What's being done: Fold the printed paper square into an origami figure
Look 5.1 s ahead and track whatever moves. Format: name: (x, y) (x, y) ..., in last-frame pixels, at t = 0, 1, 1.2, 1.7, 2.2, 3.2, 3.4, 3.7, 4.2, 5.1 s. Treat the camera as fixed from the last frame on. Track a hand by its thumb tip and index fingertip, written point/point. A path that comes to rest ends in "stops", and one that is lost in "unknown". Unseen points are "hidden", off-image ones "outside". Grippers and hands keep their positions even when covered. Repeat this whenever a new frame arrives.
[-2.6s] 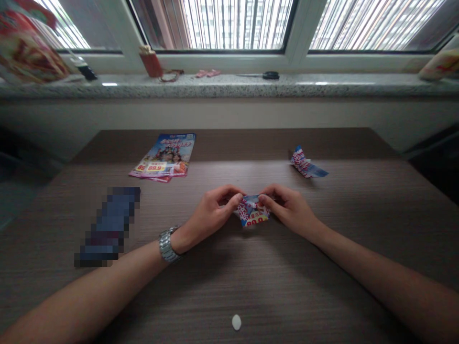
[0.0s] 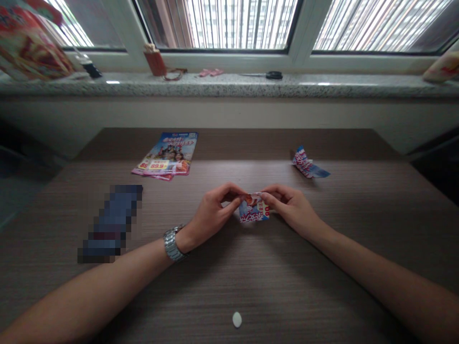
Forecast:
printed paper square: (253, 207) (255, 216) (257, 213) (258, 216) (258, 214) (261, 208) (261, 208) (257, 197) (257, 197) (253, 197)
left hand: (244, 200)/(247, 198) (250, 205)/(250, 207) (250, 203)/(249, 205) (252, 206)/(250, 208) (250, 205)/(249, 207) (249, 203)/(246, 205) (250, 204)/(249, 205) (245, 196)/(244, 197) (248, 200)/(246, 186) (242, 195)/(237, 192)
right hand: (261, 197)/(258, 198) (257, 203)/(256, 206) (256, 203)/(256, 206) (255, 205)/(259, 210) (253, 207)/(260, 213) (253, 208)/(255, 210) (253, 210)/(259, 213) (251, 211)/(252, 206) (256, 210)/(256, 208) (258, 204)/(254, 203)

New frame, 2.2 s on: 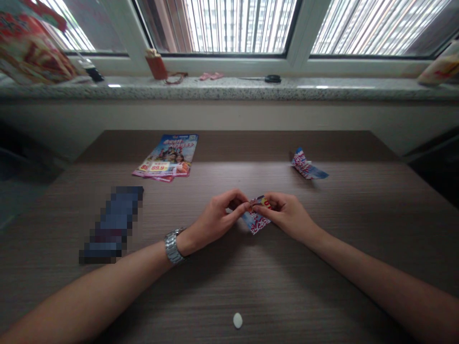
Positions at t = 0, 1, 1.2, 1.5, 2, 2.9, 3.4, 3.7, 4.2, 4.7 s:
printed paper square: (257, 215) (260, 209) (261, 209) (256, 198) (257, 198) (253, 198) (253, 200) (252, 204) stops
left hand: (250, 206)/(249, 208) (249, 204)/(246, 207) (250, 205)/(249, 206) (245, 198)/(243, 198) (247, 201)/(246, 187) (241, 196)/(237, 193) (242, 203)/(245, 202) (241, 206)/(245, 205) (248, 218)/(250, 208) (246, 216)/(249, 208)
right hand: (253, 208)/(260, 214) (253, 209)/(254, 211) (253, 211)/(258, 214) (251, 212)/(252, 207) (255, 211)/(256, 209) (258, 205)/(254, 205) (267, 203)/(258, 200) (265, 209)/(254, 204) (262, 218)/(253, 210) (261, 216)/(251, 212)

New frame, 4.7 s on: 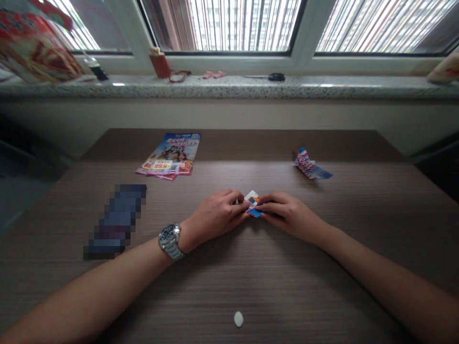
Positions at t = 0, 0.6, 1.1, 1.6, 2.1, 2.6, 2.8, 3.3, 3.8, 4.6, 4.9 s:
left hand: (248, 216)/(251, 207) (246, 206)/(244, 206) (246, 202)/(246, 198) (247, 203)/(248, 203) (249, 205)/(252, 198) (249, 199)/(251, 193) (248, 199)/(249, 194) (250, 202)/(249, 198) (250, 200)/(248, 198) stops
right hand: (263, 215)/(253, 212) (261, 205)/(259, 205) (259, 198)/(256, 195) (255, 202)/(250, 193) (257, 201)/(259, 197) (261, 198)/(267, 193) (261, 200)/(267, 194) (260, 201)/(261, 194) (260, 201)/(260, 197) (262, 201)/(264, 198) (263, 200)/(264, 196)

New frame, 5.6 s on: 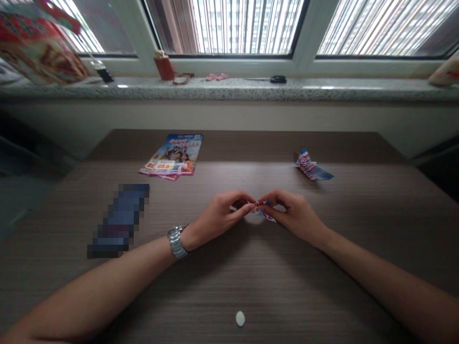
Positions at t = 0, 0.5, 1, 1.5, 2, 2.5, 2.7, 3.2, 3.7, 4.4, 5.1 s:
printed paper square: (261, 209) (261, 209) (261, 213) (256, 211) (254, 204) (253, 204) (252, 203) (252, 203) (245, 201) (251, 192) (252, 191)
left hand: (255, 208)/(256, 206) (254, 207)/(253, 209) (257, 211)/(255, 214) (255, 208)/(255, 207) (250, 199)/(247, 199) (248, 198)/(247, 198) (247, 197)/(245, 197) (248, 197)/(246, 198) (243, 194)/(243, 194) (250, 208)/(257, 198) (248, 215)/(256, 196)
right hand: (262, 208)/(261, 205) (261, 201)/(261, 204) (259, 206)/(259, 209) (258, 209)/(257, 212) (263, 202)/(259, 204) (266, 201)/(257, 204) (267, 199)/(255, 203) (267, 196)/(263, 206) (258, 217)/(247, 198) (260, 217)/(251, 194) (260, 218)/(253, 193)

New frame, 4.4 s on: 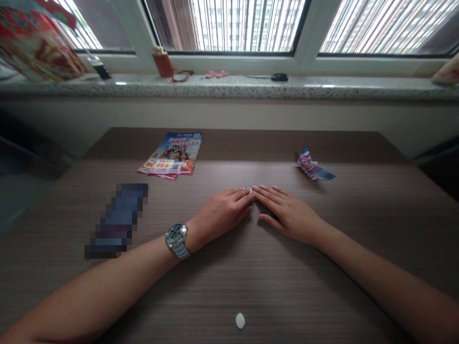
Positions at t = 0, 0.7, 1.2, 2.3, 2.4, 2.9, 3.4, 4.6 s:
right hand: (260, 217)/(251, 193) (260, 219)/(253, 193) (262, 217)/(253, 191) (269, 206)/(259, 192) (269, 206)/(258, 194) (265, 209)/(254, 202) (265, 211)/(253, 200) (259, 213)/(250, 206)

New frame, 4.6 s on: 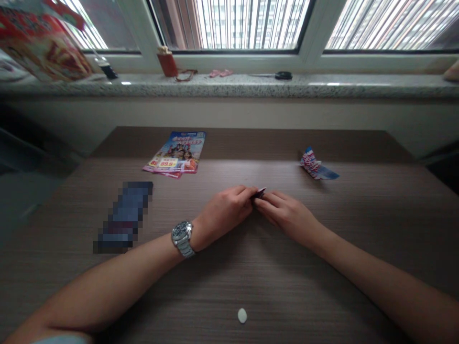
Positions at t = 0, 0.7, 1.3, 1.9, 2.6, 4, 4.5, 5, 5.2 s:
printed paper square: (257, 196) (255, 199) (254, 202) (258, 195) (257, 198) (257, 201) (256, 204) (256, 206) (255, 208)
left hand: (251, 203)/(259, 193) (247, 205)/(260, 195) (250, 200)/(261, 194) (255, 198)/(262, 185) stops
right hand: (261, 211)/(252, 205) (264, 215)/(255, 214) (263, 212)/(259, 209) (267, 204)/(265, 197) (269, 202)/(264, 198) (257, 214)/(257, 207) (257, 214)/(258, 212) (258, 215)/(262, 216) (258, 211)/(261, 216)

